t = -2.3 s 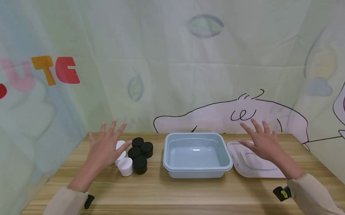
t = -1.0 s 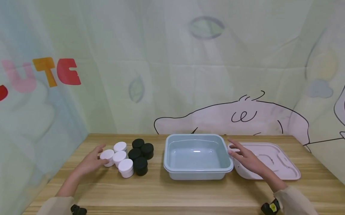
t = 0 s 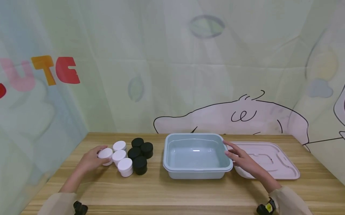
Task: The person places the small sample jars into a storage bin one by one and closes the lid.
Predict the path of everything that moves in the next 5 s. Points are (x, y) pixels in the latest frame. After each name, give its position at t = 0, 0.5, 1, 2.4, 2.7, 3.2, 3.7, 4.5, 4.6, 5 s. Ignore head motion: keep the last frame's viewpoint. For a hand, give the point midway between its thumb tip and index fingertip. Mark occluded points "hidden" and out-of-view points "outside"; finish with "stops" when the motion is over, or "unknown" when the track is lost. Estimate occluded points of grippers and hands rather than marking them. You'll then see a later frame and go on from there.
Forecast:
small white jar: (106, 156) (100, 146) (113, 136) (193, 146) (204, 150) (214, 158) (217, 163) stops
left hand: (104, 151) (99, 142) (111, 132) (189, 143) (200, 148) (209, 156) (210, 160) (205, 157) (203, 154) (188, 144)

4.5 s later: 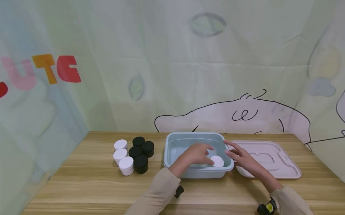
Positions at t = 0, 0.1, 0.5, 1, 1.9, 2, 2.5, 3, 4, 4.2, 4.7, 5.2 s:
small white jar: (127, 166) (127, 166) (127, 166) (127, 166) (127, 166) (127, 166) (127, 166) (127, 166) (138, 151) (149, 147) (176, 144) (193, 148)
left hand: (206, 156) (204, 153) (189, 143) (157, 137) (124, 150) (123, 152) (121, 159) (122, 162) (133, 149) (144, 145) (171, 143) (188, 148)

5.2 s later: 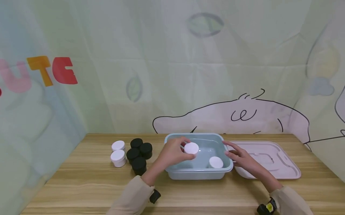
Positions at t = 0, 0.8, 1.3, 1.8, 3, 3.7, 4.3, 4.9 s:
small white jar: (191, 150) (200, 162) stops
left hand: (187, 150) (194, 161) (195, 162) (190, 157) (126, 144) (114, 152) (114, 154) (113, 147)

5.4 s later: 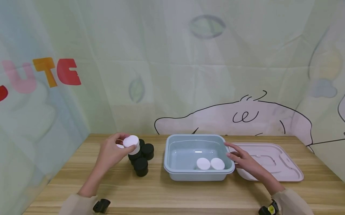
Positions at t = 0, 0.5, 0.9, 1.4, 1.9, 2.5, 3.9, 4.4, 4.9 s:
small white jar: (132, 145) (152, 144) (171, 146) (185, 154) (188, 162) (189, 164) stops
left hand: (127, 140) (147, 140) (166, 144) (181, 153) (183, 159) (184, 163) (131, 136) (117, 139) (117, 145)

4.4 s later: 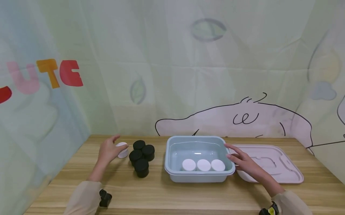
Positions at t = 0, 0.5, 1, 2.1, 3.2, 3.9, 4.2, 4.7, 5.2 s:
small white jar: (122, 150) (122, 149) (121, 147) (154, 140) (178, 157) (179, 162) stops
left hand: (118, 140) (117, 146) (117, 143) (149, 136) (174, 154) (173, 162) (172, 163) (174, 162) (159, 150)

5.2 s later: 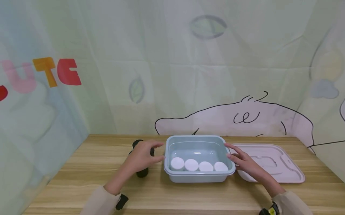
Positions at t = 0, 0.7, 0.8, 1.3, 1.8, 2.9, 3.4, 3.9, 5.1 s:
small black jar: (142, 172) (142, 172) (142, 172) (142, 168) (142, 167) (175, 148) (196, 150) (209, 152) (217, 158)
left hand: (158, 150) (138, 156) (137, 157) (138, 163) (139, 161) (171, 143) (191, 146) (204, 147) (206, 156)

